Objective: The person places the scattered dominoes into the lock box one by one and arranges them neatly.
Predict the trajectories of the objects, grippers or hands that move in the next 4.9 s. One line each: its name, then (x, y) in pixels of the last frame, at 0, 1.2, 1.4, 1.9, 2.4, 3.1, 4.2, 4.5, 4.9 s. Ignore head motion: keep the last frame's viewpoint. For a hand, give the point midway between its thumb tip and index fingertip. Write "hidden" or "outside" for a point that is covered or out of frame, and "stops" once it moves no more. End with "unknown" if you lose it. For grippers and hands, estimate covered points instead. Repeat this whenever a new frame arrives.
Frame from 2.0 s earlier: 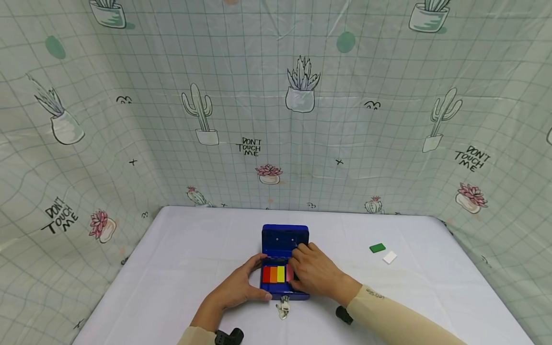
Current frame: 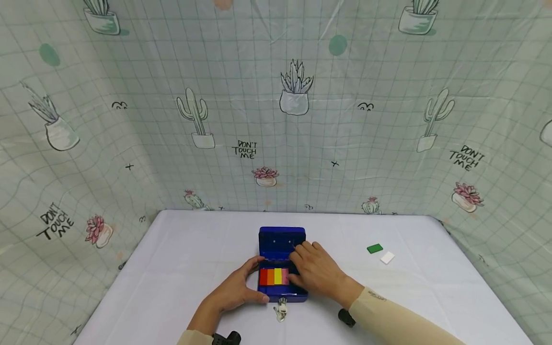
white domino: (387, 257) (387, 257) (387, 257) (387, 257) (388, 255) (386, 255) (374, 254) (364, 254) (349, 257)
right hand: (293, 266) (380, 249) (387, 251) (392, 255) (391, 259) (388, 254) (378, 252) (369, 252) (353, 256)

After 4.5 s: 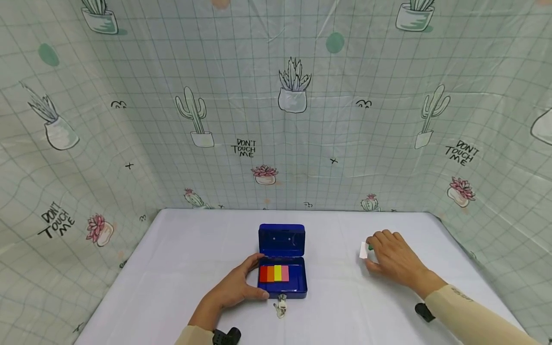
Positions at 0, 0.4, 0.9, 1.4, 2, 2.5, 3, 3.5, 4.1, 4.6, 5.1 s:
white domino: (363, 250) (347, 254) (322, 259) (301, 261) (294, 267) (293, 270) stops
right hand: (368, 249) (352, 253) (327, 259) (306, 260) (298, 266) (298, 268) (297, 272) (294, 272) (294, 269) (309, 258) (351, 245)

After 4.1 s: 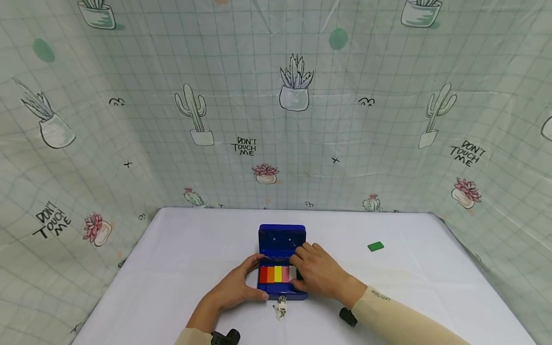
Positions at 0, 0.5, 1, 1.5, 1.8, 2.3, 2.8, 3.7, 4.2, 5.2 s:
green domino: (375, 246) (375, 246) (375, 246) (375, 246) (375, 246) (373, 248) (369, 253) (362, 251) (351, 251) (310, 262)
right hand: (294, 271) (310, 259) (353, 247) (375, 248) (377, 249) (374, 248) (371, 252) (364, 250) (354, 249) (315, 261)

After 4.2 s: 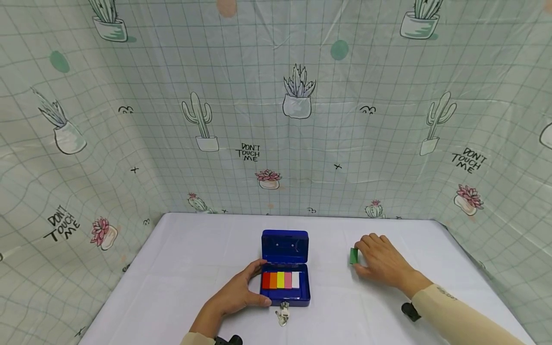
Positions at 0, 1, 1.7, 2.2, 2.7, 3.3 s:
green domino: (354, 256) (313, 267) (303, 275) (302, 275) (301, 279) (300, 280)
right hand: (357, 255) (317, 266) (307, 275) stops

